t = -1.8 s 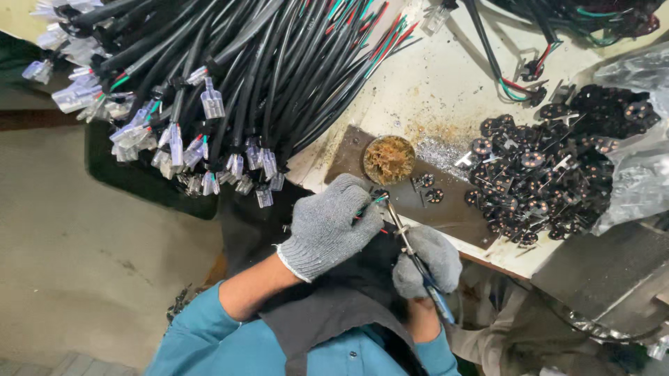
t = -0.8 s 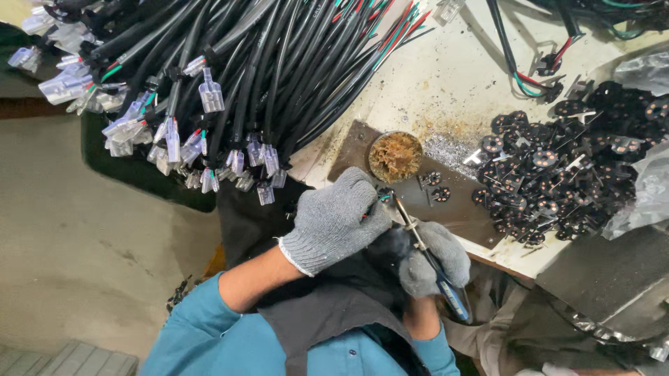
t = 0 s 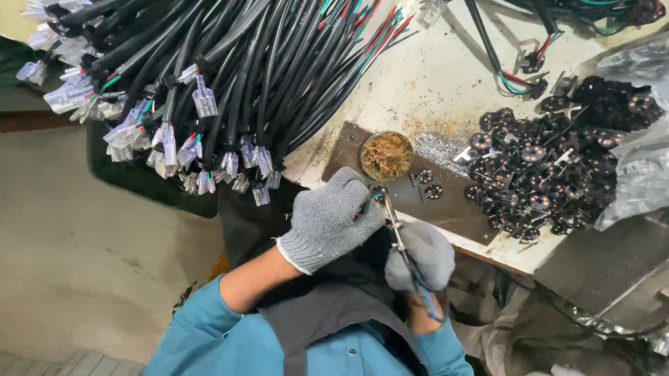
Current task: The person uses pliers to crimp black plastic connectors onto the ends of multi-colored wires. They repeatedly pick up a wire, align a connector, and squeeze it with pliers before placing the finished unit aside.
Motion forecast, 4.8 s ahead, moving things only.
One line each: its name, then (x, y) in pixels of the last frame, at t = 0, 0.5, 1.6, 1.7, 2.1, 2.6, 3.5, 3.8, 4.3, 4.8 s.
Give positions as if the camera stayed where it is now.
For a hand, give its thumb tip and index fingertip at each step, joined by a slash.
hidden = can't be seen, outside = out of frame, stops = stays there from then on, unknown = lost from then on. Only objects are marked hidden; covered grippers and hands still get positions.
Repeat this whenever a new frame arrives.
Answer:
blue-handled soldering iron: (409, 261) (478, 267) (409, 229) (407, 222) (473, 262) (429, 247) (443, 228) (447, 224) (392, 224) (395, 223)
black cable with colored wires and round connector: (365, 205) (367, 201) (343, 193) (343, 192) (353, 198) (365, 215) (383, 220) (356, 177) (365, 198) (365, 187)
left hand: (381, 207)/(363, 203) (378, 205)/(361, 202) (356, 195)/(342, 189) (357, 194)/(342, 188) (362, 203)/(348, 200) (370, 237)/(375, 215) (374, 232)/(372, 219) (365, 182)/(356, 178) (361, 205)/(358, 201) (363, 184)/(355, 181)
right hand: (401, 238)/(402, 229) (479, 263)/(486, 246) (392, 200)/(407, 192) (387, 199)/(402, 186) (453, 234)/(478, 227) (400, 237)/(425, 226) (418, 212)/(461, 209) (422, 204)/(460, 206) (365, 210)/(394, 200) (358, 207)/(387, 196)

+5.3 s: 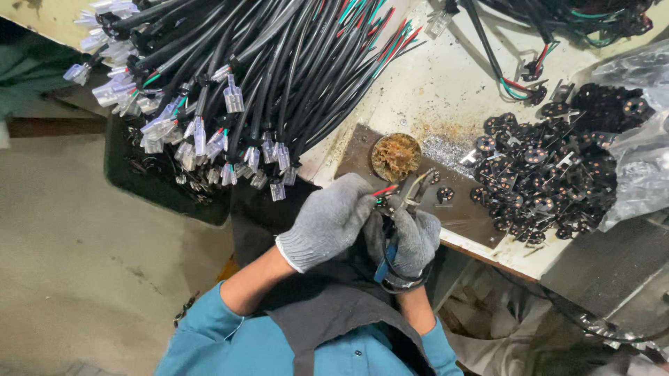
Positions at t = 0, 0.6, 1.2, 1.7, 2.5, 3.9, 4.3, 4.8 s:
blue-handled soldering iron: (396, 230) (407, 228) (415, 229) (435, 255) (425, 260) (441, 251) (424, 257) (433, 253)
left hand: (371, 205)/(369, 195) (376, 222)/(365, 209) (380, 211)/(370, 205) (386, 211)/(371, 204) (388, 209)/(375, 203) (390, 214)/(377, 205) (389, 210)/(374, 204) (388, 215)/(370, 206)
right hand: (376, 213)/(396, 201) (392, 207)/(400, 205) (410, 217)/(419, 204) (425, 247)/(428, 228) (413, 247)/(420, 232) (429, 243)/(430, 225) (414, 239)/(416, 227) (415, 239)/(414, 231)

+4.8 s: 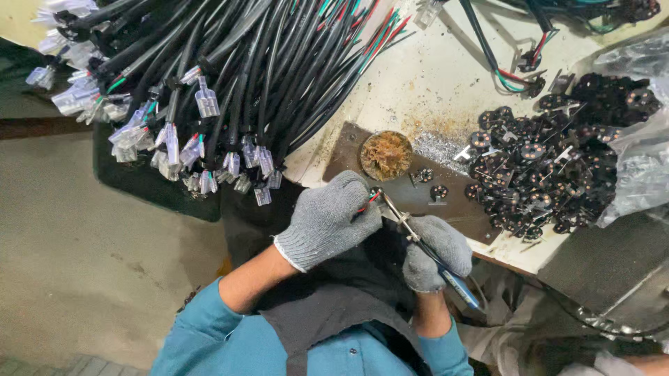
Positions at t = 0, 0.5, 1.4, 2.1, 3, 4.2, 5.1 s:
blue-handled soldering iron: (426, 251) (429, 243) (440, 224) (485, 188) (416, 237) (412, 225) (441, 235)
black cable with colored wires and round connector: (367, 203) (364, 200) (368, 197) (354, 186) (352, 192) (353, 188) (373, 202)
round black connector with metal tab: (424, 175) (424, 175) (424, 173) (396, 189) stops
round black connector with metal tab: (439, 192) (439, 192) (439, 192) (439, 192) (404, 209) (411, 197) (423, 191)
round black connector with metal tab: hidden hidden hidden (510, 142) (454, 173) stops
left hand: (380, 213)/(360, 205) (378, 209)/(360, 203) (377, 206)/(361, 202) (368, 197)/(351, 191) (364, 196)/(347, 195) (364, 195)/(348, 195) (378, 211)/(365, 209)
right hand: (408, 237)/(407, 227) (411, 237)/(410, 224) (429, 204)/(447, 192) (476, 159)/(506, 149) (409, 225)/(409, 215) (414, 209)/(415, 199) (422, 209)/(447, 203)

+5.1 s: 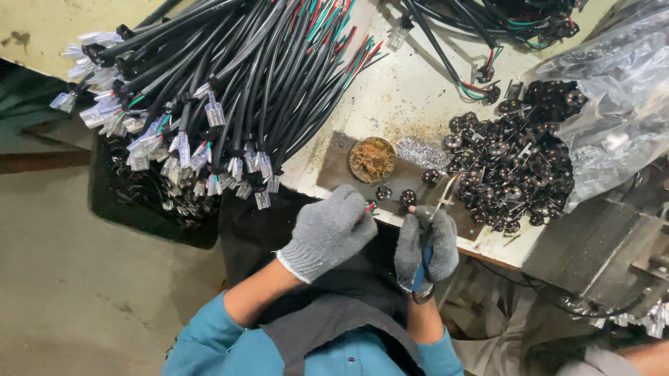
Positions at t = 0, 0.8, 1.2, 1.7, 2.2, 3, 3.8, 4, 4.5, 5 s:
blue-handled soldering iron: (428, 235) (418, 210) (407, 207) (428, 222) (425, 219) (457, 242) (430, 230) (413, 252) (391, 223) (431, 253)
black cable with colored wires and round connector: (364, 212) (331, 201) (361, 265) outside outside outside hidden hidden hidden hidden
black cable with colored wires: hidden hidden hidden hidden (238, 57) (352, 224) (380, 223) (365, 224) (345, 190) (347, 206)
left hand: (369, 216)/(357, 214) (338, 208)/(327, 193) (324, 263)/(348, 247) (405, 63)/(394, 24) (249, 79)/(232, 73) (346, 231)/(351, 228) (375, 231)/(373, 226) (366, 222)/(364, 222) (350, 188)/(343, 188) (351, 212)/(345, 206)
right hand: (409, 213)/(430, 205) (402, 199)/(419, 186) (391, 200)/(407, 183) (424, 198)/(428, 187) (422, 213)/(439, 196) (424, 227)/(451, 208) (393, 228)/(426, 197) (376, 243)/(403, 222) (379, 209)/(388, 197) (420, 240)/(421, 221)

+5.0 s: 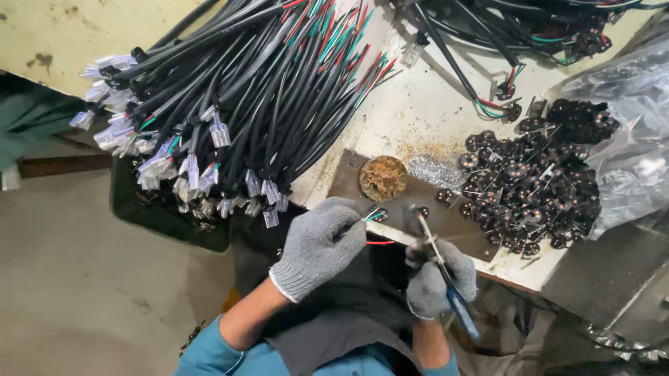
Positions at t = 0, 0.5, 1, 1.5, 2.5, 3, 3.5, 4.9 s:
blue-handled soldering iron: (444, 274) (431, 278) stops
black cable with colored wires: (358, 222) (361, 228) (365, 226) (366, 226) (369, 225) stops
left hand: (362, 229)/(356, 222) (371, 234)/(362, 227) (377, 230)/(364, 225) (377, 229)/(368, 223) (379, 231)/(366, 224) (382, 231)/(369, 223) (383, 232)/(369, 225) (384, 238)/(367, 229)
right hand: (433, 260)/(435, 239) (415, 268)/(420, 251) (414, 263)/(418, 247) (414, 264)/(419, 247) (415, 264)/(417, 247) (414, 261)/(414, 246) (419, 266)/(425, 247) (412, 262)/(413, 249)

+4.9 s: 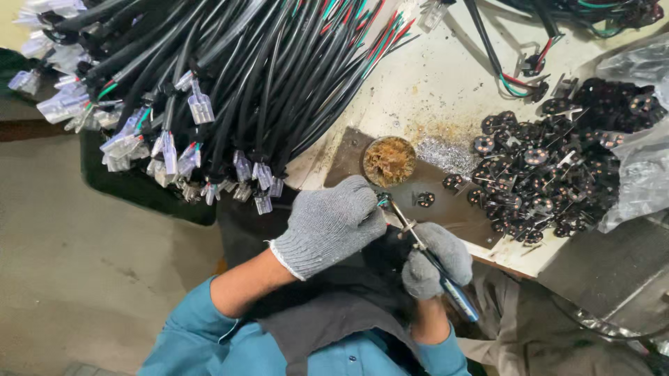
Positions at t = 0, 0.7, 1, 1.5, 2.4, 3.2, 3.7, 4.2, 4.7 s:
blue-handled soldering iron: (432, 258) (449, 251) (527, 297) (443, 254) (502, 269) (493, 259) (444, 229) (403, 222) (479, 263)
right hand: (412, 247)/(413, 232) (436, 240)/(432, 222) (458, 235)/(490, 237) (425, 237)/(426, 220) (473, 246)/(486, 230) (466, 237)/(468, 230) (442, 205)/(448, 201) (402, 217)/(396, 209) (450, 234)/(437, 229)

